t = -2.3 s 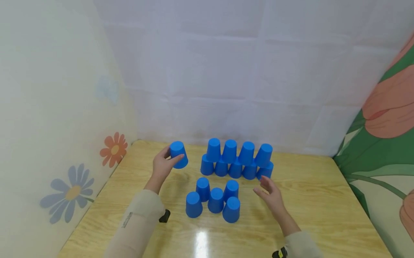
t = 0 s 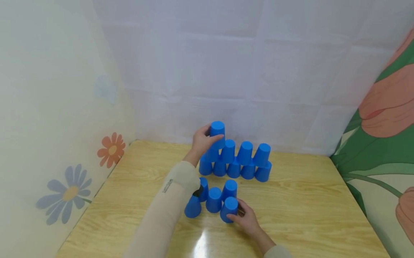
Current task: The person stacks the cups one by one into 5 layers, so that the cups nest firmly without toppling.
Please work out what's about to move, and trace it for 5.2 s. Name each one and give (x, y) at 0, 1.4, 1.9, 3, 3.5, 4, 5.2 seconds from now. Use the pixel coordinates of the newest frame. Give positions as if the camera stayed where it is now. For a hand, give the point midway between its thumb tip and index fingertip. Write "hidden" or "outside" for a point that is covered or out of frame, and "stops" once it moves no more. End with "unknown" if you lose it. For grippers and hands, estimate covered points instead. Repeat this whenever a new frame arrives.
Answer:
blue plastic cup: (217, 135) (237, 134) stops
blue plastic cup: (229, 209) (229, 209) (229, 209) (229, 209) (229, 209) (230, 210) (246, 189)
left hand: (205, 128) (224, 127) (227, 128) (223, 125) (212, 131) (201, 142) (181, 172)
right hand: (216, 203) (217, 202) (217, 201) (217, 202) (217, 202) (218, 203) (233, 183)

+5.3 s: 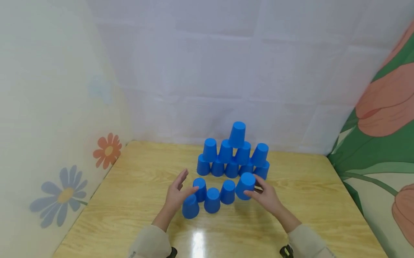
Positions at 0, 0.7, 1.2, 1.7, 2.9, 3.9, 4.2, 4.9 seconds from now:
blue plastic cup: (246, 186) (258, 158) (259, 141) (259, 138) stops
blue plastic cup: (190, 206) (190, 206) (192, 205) (192, 206) (192, 206) (186, 201) (184, 191) (186, 160)
left hand: (179, 175) (180, 190) (178, 194) (179, 196) (179, 197) (171, 191) (169, 181) (172, 151)
right hand: (232, 181) (244, 155) (245, 138) (245, 133) (244, 132) (253, 136) (250, 141) (233, 157)

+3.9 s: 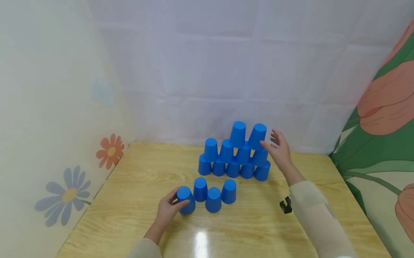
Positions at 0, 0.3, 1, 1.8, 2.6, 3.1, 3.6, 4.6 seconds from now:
blue plastic cup: (186, 200) (183, 189) (184, 159) (202, 138) (216, 132) stops
left hand: (173, 191) (170, 181) (173, 151) (190, 129) (205, 123) (208, 125) stops
right hand: (253, 135) (251, 140) (234, 157) (212, 180) (201, 191) (200, 192) stops

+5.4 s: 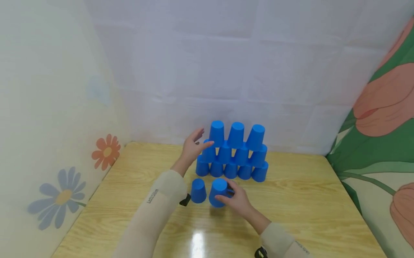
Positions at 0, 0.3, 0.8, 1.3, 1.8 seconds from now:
blue plastic cup: (218, 193) (224, 186) (233, 166) (237, 152) (244, 134)
left hand: (194, 134) (190, 141) (187, 162) (185, 175) (186, 180)
right hand: (204, 186) (210, 180) (220, 161) (224, 146) (231, 128)

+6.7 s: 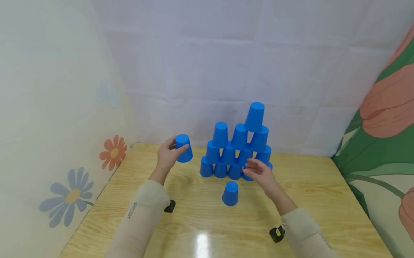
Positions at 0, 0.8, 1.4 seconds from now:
blue plastic cup: (184, 148) (193, 130) (208, 116)
left hand: (171, 140) (180, 121) (195, 108)
right hand: (232, 164) (222, 183) (218, 184)

